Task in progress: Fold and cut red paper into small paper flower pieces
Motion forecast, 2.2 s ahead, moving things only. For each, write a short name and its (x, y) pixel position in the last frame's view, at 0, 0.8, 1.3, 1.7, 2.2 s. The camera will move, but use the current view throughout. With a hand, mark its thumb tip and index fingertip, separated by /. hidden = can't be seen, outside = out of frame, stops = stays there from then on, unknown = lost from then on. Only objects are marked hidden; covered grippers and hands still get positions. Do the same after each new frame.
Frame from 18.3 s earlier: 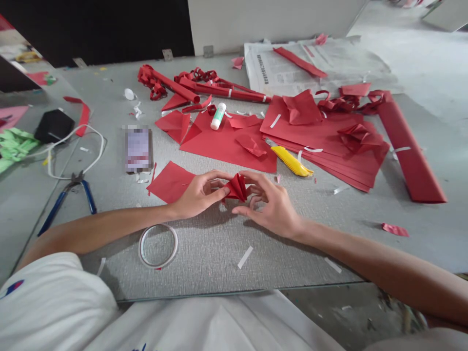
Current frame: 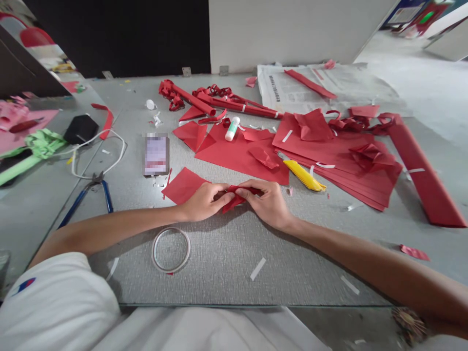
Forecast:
small folded red paper: (232, 198) (243, 195) (236, 195) (234, 202) (232, 201)
left hand: (236, 194)/(233, 201) (235, 202)/(226, 209) (238, 190)/(232, 188) (245, 198)/(232, 214) (243, 199)/(238, 207)
right hand: (232, 187)/(230, 195) (237, 184)/(238, 194) (236, 192)/(246, 197) (239, 191)/(227, 191) (242, 201)/(228, 203)

